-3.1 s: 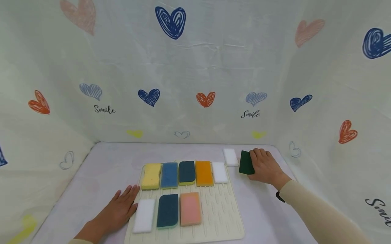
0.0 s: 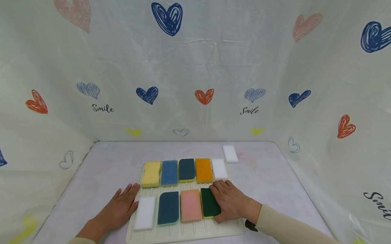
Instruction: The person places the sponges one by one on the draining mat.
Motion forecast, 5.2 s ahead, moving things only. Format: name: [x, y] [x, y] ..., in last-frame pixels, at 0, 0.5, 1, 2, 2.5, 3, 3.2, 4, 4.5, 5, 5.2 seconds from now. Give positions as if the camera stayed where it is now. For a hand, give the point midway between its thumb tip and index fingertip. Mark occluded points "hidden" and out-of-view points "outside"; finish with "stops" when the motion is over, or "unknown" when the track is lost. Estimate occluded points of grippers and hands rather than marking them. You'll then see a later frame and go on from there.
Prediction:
white sponge: [230, 154] [230, 154] [230, 154] [230, 154] [230, 154] [230, 154] [229, 153] [232, 151] [238, 159] [236, 175] [235, 184]
right hand: [209, 206] [209, 206] [207, 207] [216, 187] [233, 157] [231, 155] [231, 155] [235, 154] [240, 160] [237, 177] [233, 186]

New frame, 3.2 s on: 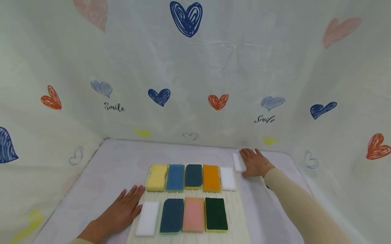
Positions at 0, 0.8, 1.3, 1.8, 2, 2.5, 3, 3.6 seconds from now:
white sponge: [240, 162] [244, 161] [250, 170] [248, 188] [246, 197] [240, 211] [238, 212] [238, 213]
right hand: [242, 163] [246, 163] [252, 171] [247, 189] [243, 198] [236, 212] [235, 214] [234, 214]

